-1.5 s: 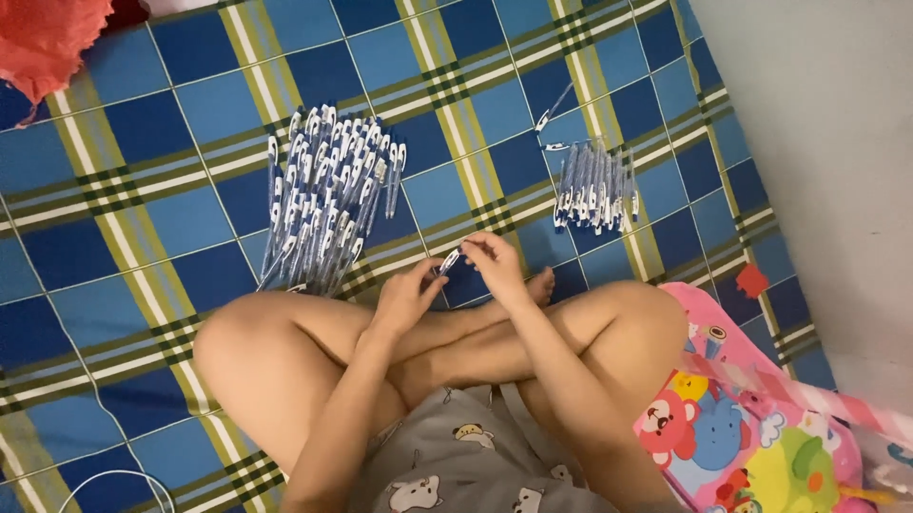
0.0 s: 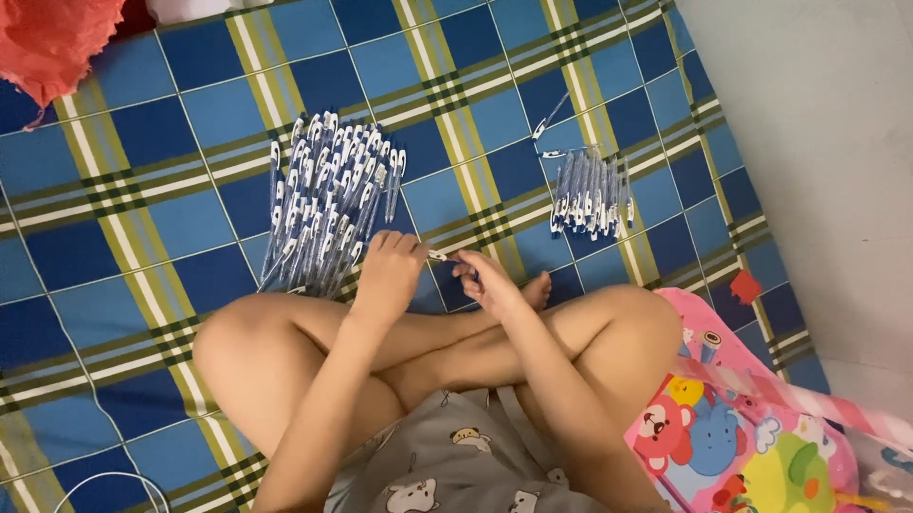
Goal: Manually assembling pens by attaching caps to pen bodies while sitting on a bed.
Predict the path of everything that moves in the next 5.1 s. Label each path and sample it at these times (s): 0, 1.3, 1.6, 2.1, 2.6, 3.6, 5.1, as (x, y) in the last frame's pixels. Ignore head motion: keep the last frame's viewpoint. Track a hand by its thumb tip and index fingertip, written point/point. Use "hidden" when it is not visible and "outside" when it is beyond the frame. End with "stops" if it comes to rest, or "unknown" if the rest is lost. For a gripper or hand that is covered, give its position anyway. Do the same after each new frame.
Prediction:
clear pen with white clip and blue tip: (422, 252) (414, 260) (418, 264) (417, 264) (420, 266) (434, 290) hidden
left hand: (420, 253)/(424, 252) (417, 265)/(419, 259) (420, 269)/(422, 259) (422, 267)/(423, 259) (423, 268)/(426, 261) (432, 295)/(439, 285) (431, 272)/(435, 262)
right hand: (460, 251)/(452, 255) (486, 231)/(487, 245) (482, 221)/(485, 237) (457, 237)/(452, 229) (458, 234)/(448, 232) (446, 291)/(448, 295) (458, 251)/(454, 247)

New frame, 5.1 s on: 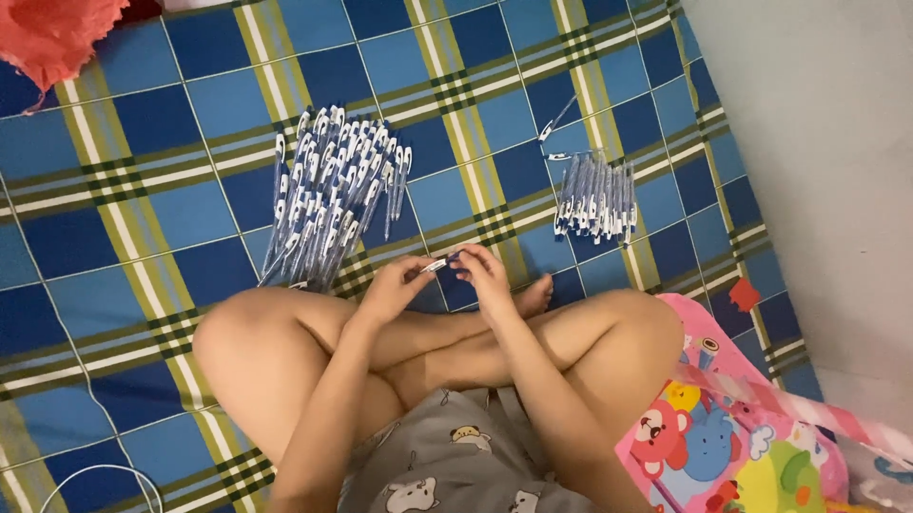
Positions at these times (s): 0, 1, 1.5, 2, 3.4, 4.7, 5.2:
clear pen with white clip and blue tip: (425, 269) (410, 252) (384, 252) (390, 267) (407, 260) (433, 282) (626, 203)
left hand: (434, 273)/(438, 262) (422, 256)/(427, 261) (393, 260)/(398, 242) (396, 257)/(378, 235) (411, 260)/(420, 247) (434, 285)/(445, 277) (380, 228)/(373, 213)
right hand: (462, 252)/(458, 248) (454, 255)/(447, 261) (470, 251)/(468, 249) (473, 246)/(468, 258) (460, 225)/(460, 238) (451, 288)/(449, 292) (603, 228)/(612, 230)

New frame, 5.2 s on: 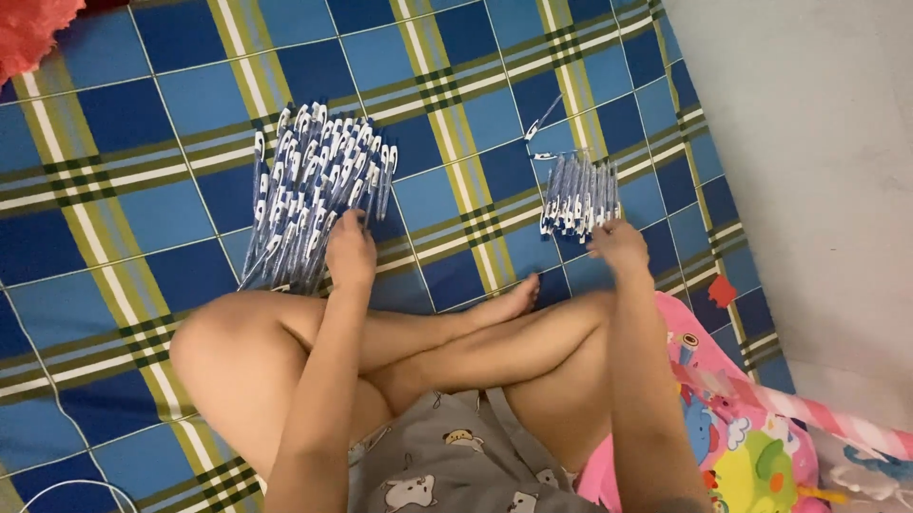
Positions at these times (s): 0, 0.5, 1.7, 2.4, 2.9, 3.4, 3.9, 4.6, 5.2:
clear pen with white clip and blue tip: (368, 202) (415, 229) (440, 281) (432, 282) (421, 260) (412, 256) (401, 268) (408, 269) (412, 274)
left hand: (364, 230)/(357, 215) (399, 267)/(403, 250) (438, 279)/(450, 277) (442, 283)/(442, 272) (426, 271)/(426, 266) (412, 262)/(418, 261) (402, 277)/(402, 253) (413, 276)/(416, 255) (412, 279)/(420, 261)
right hand: (588, 229)/(597, 230) (537, 213)/(535, 207) (458, 244)/(453, 246) (490, 229)/(483, 235) (453, 246)/(442, 257) (463, 241)/(456, 244) (476, 237)/(469, 246) (478, 229)/(472, 238) (467, 230)/(464, 240)

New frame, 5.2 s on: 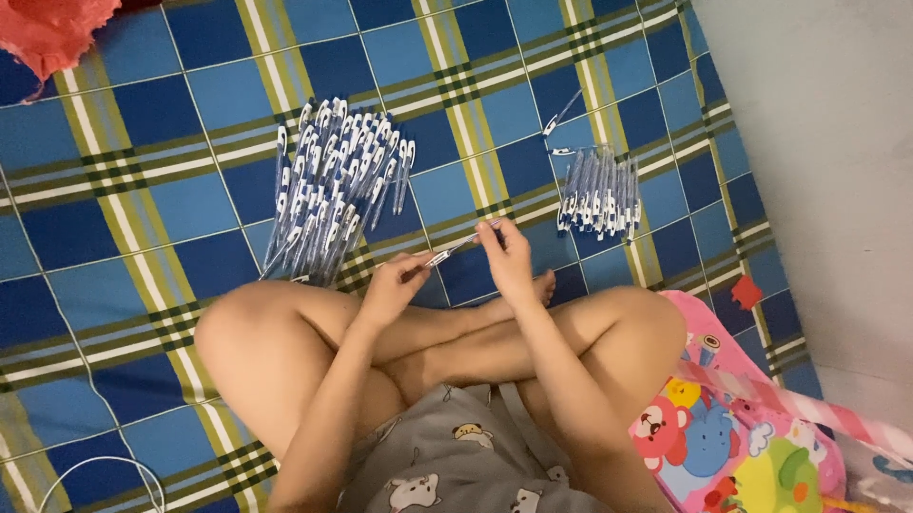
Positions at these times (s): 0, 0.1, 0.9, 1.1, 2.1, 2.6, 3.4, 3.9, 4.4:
clear pen with white clip and blue tip: (427, 265) (427, 265) (435, 273) (437, 273) (441, 275) (438, 277) (634, 204) hidden hidden
clear pen with white clip and blue tip: (382, 195) (382, 195) (382, 195) (382, 195) (382, 195) (382, 195) (384, 193) (439, 234) (461, 267)
left hand: (426, 271)/(435, 254) (428, 273)/(436, 255) (439, 283)/(447, 262) (439, 280)/(446, 260) (442, 285)/(449, 265) (441, 285)/(453, 268) (381, 227)/(381, 215) (428, 270)/(430, 243) (464, 287)/(450, 289)
right hand: (482, 223)/(479, 232) (465, 233)/(464, 236) (472, 233)/(461, 227) (475, 236)/(463, 232) (477, 240)/(466, 233) (467, 261)/(464, 270) (615, 223)/(626, 225) (545, 217)/(545, 219) (474, 239)/(476, 240)

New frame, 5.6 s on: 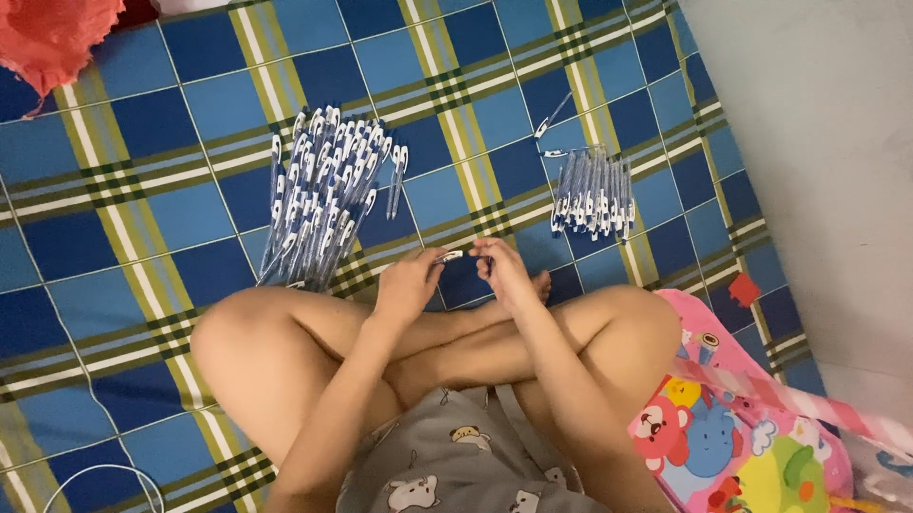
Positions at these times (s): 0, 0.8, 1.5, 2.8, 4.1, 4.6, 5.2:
clear pen with white clip and blue tip: (435, 261) (420, 249) (414, 263) (423, 266) (434, 273) (590, 231) (597, 247)
clear pen with white clip and blue tip: (399, 181) (399, 181) (399, 181) (399, 181) (399, 181) (403, 179) (394, 217)
clear pen with white clip and blue tip: (392, 181) (392, 181) (392, 181) (392, 181) (392, 181) (396, 179) (386, 219)
left hand: (443, 266)/(445, 254) (423, 251)/(425, 247) (409, 265)/(418, 246) (425, 271)/(430, 258) (432, 274)/(445, 266) (419, 238)/(415, 202) (398, 243)/(388, 234)
right hand: (484, 246)/(479, 242) (482, 236)/(476, 239) (495, 230)/(488, 240) (486, 245)/(471, 227) (460, 268)/(454, 275) (563, 225)/(569, 219) (598, 217)/(616, 216)

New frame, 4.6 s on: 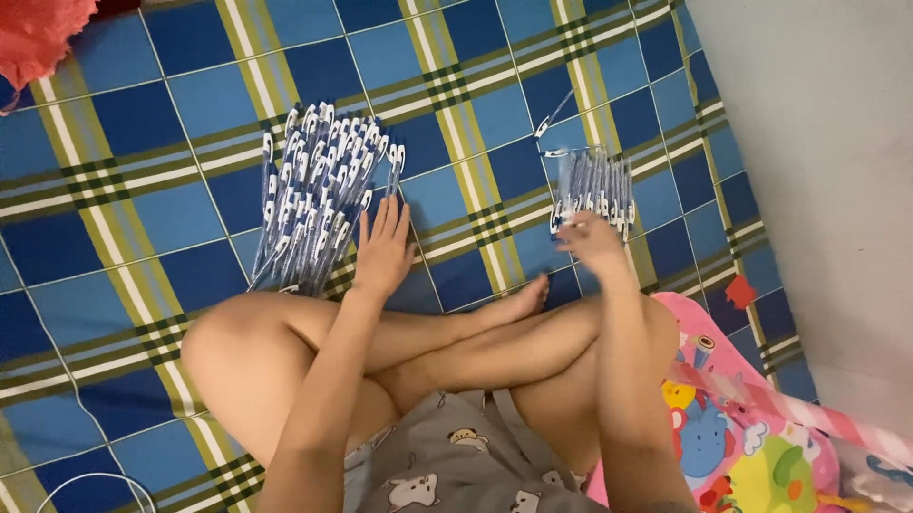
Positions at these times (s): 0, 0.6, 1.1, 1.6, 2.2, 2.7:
clear pen with white clip and blue tip: (397, 181) (388, 220) (424, 248) (446, 273) (430, 269) (420, 252)
clear pen with white clip and blue tip: (389, 181) (379, 222) stops
left hand: (414, 241)/(408, 205) (392, 246)/(381, 237) (421, 273)/(421, 244) (444, 287)/(445, 277) (434, 274)/(434, 265) (418, 252)/(420, 257)
right hand: (560, 229)/(566, 221) (595, 218)/(613, 218) (488, 233)/(486, 228) (464, 243)/(464, 240) (482, 247)/(478, 243) (451, 247)/(444, 252)

